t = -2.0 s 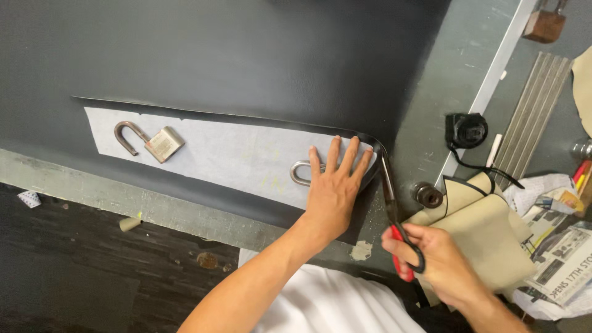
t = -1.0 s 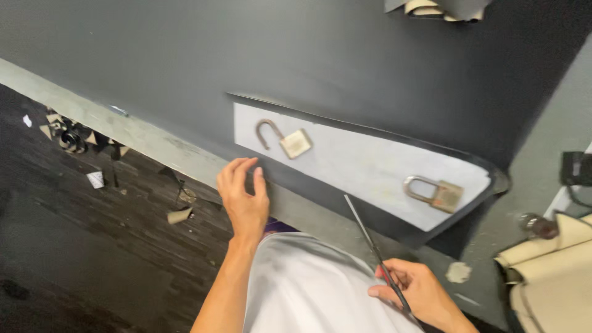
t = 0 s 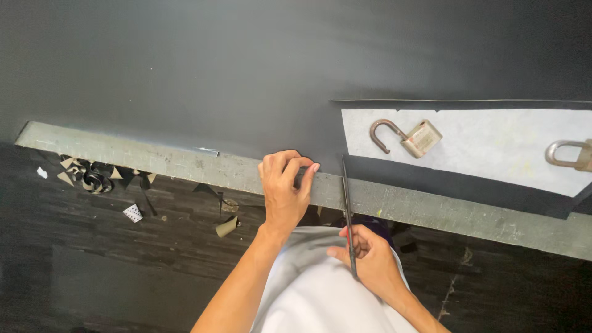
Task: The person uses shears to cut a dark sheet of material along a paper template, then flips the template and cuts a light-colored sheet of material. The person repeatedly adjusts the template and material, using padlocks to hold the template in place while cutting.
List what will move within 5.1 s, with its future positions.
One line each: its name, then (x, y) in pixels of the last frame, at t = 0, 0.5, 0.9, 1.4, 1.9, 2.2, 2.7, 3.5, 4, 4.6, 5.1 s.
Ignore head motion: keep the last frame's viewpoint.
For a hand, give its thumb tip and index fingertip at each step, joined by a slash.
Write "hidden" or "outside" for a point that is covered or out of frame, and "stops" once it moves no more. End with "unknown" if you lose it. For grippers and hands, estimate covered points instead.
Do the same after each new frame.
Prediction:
red and black handled shears: (349, 217) (347, 214) (347, 197) (345, 177) (339, 160) (360, 168) outside outside outside outside outside
small beige and dark offcut: hidden hidden hidden hidden hidden hidden outside outside outside (324, 242) (259, 221)
left hand: (316, 166)/(310, 165) (320, 167)/(311, 165) (319, 165)/(311, 164) (317, 165)/(309, 163) (316, 162)/(308, 161) (316, 157)/(309, 157) (347, 155)/(341, 155) outside outside (380, 255)/(350, 249) (391, 160)/(365, 147)
right hand: (330, 253)/(341, 241) (328, 250)/(341, 240) (329, 231)/(342, 225) (327, 212)/(339, 207) (321, 191)/(334, 187) (352, 209)/(361, 198) (568, 242)/(567, 234) outside outside outside outside

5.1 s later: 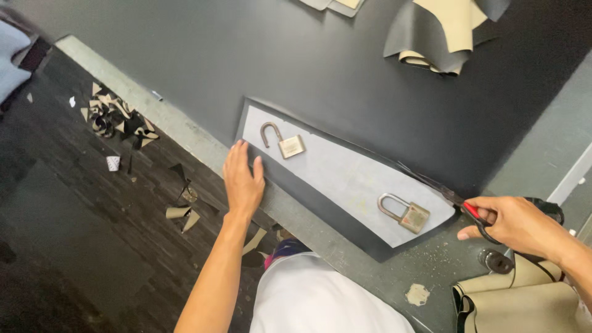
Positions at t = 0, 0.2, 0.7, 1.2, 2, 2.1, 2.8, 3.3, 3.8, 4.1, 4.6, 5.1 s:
red and black handled shears: (453, 197) (437, 190) (462, 158) (478, 165) stops
open padlock with rusty shackle: (284, 142) (284, 142) (291, 147) (292, 150) (427, 303) stops
closed padlock with silver shackle: (406, 214) (406, 214) (406, 214) (414, 220) (475, 263) (476, 263) (458, 260) stops
white paper template: (344, 178) (344, 178) (344, 178) (344, 178) (344, 178) (368, 203) (324, 169) (272, 130) stops
white chalk stick: (569, 243) (569, 243) (569, 243) (569, 243) (569, 243) (569, 243) (579, 252) (548, 245) (509, 237) (357, 196) (324, 176) (342, 195)
left hand: (259, 158)/(245, 141) (263, 151)/(250, 134) (285, 154)/(273, 131) (302, 166)/(310, 144) (431, 297)/(447, 282) (409, 265)/(417, 242) (343, 223)/(342, 196) (284, 169)/(262, 145) (301, 195)/(297, 159) (299, 203)/(297, 154) (300, 208)/(298, 150) (304, 207)/(302, 149)
right hand: (456, 234)/(467, 209) (441, 227)/(454, 201) (454, 198)/(478, 164) (412, 228)/(424, 196) (454, 271)/(488, 249) (456, 270)/(489, 247) (584, 257)/(590, 267) (537, 234)/(546, 234) (506, 232)/(525, 222) (354, 196)/(358, 194) (324, 184)/(326, 173) (343, 199)/(349, 191)

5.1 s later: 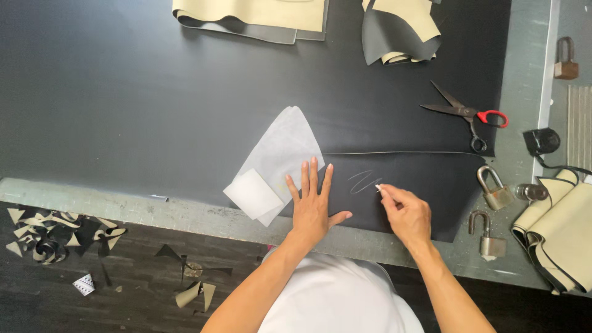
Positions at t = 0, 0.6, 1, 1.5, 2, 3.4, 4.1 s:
white paper template: (278, 164) (278, 164) (278, 164) (266, 157) (264, 151) outside hidden
white chalk stick: (380, 189) (376, 222) (390, 212) (425, 239) outside outside (582, 121)
left hand: (350, 216)/(326, 166) (352, 213)/(329, 162) (350, 212)/(328, 160) (260, 188)/(208, 170) (286, 157)/(273, 149) (556, 177)/(577, 161) (417, 94)/(434, 65)
right hand: (384, 191)/(383, 183) (370, 221)/(368, 212) (384, 216)/(384, 208) (413, 239)/(407, 230) outside outside (523, 146)/(534, 124)

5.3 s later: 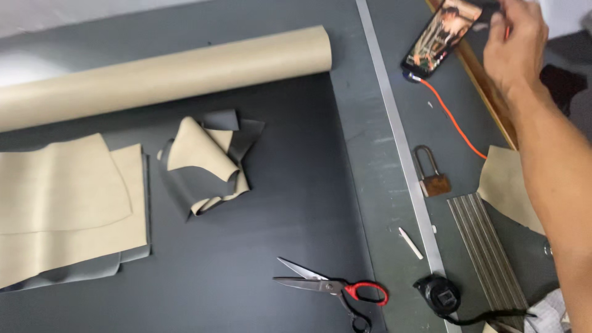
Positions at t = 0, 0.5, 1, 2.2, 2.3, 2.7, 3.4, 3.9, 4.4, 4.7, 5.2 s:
red and black handled shears: (335, 287) (335, 287) (332, 262) (399, 228) (403, 227) (402, 231) (397, 241) stops
tapered cut panel, dark with beige face: outside outside outside outside outside outside outside outside outside (205, 305) (213, 298)

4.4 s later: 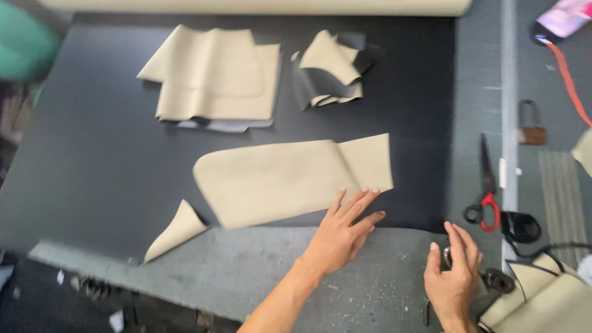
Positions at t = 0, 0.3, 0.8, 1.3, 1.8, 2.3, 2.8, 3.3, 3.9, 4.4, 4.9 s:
open padlock with rusty shackle: (428, 314) (428, 314) (428, 314) (428, 314) (428, 314) (428, 314) (428, 314) (428, 314) (428, 314) (474, 319) (448, 226)
closed padlock with silver shackle: (451, 259) (451, 259) (451, 259) (451, 259) (451, 259) (477, 279) (489, 275) (467, 259) (366, 176) (363, 169) (363, 169)
tapered cut panel, dark with beige face: (291, 180) (328, 173) (332, 172) (362, 172) (357, 178) (364, 177) stops
left hand: (361, 228)/(373, 210) (295, 212)/(285, 195) (296, 211)/(286, 192) (281, 201)/(276, 186) (282, 206)/(277, 192) (275, 202)/(278, 190) (284, 203)/(279, 190) (282, 200)/(281, 189) (286, 199)/(283, 187) (289, 199)/(285, 185) (283, 199)/(280, 186)
right hand: (435, 245)/(448, 223) (407, 232)/(416, 210) (400, 233)/(411, 210) (437, 238)/(448, 216) (438, 241)/(451, 219) (473, 293)/(490, 272) (473, 281)/(491, 263) (457, 266)/(473, 249) (380, 198)/(378, 177) (464, 327)/(490, 307) (446, 234)/(450, 209)

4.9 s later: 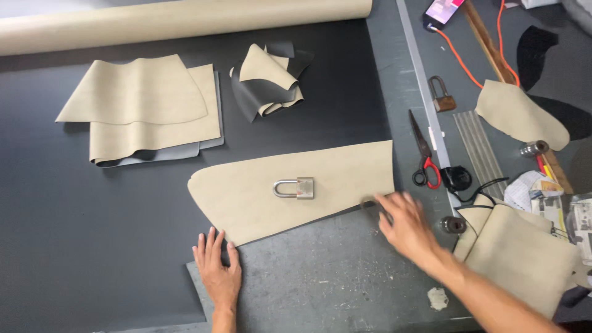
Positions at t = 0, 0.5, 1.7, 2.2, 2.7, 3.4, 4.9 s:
red and black handled shears: (425, 153) (425, 153) (425, 153) (425, 153) (425, 153) (430, 185) (433, 284)
open padlock with rusty shackle: (381, 213) (358, 187) stops
closed padlock with silver shackle: (296, 188) (296, 188) (274, 201) (264, 227) stops
left hand: (230, 245)/(222, 233) (227, 242)/(220, 230) (286, 212)/(263, 196) (272, 223)/(247, 208) (311, 216)/(294, 200) (395, 191)/(382, 169) (414, 200)/(403, 171)
right hand: (382, 220)/(377, 197) (387, 179)/(387, 163) (518, 9)/(518, 6) unknown

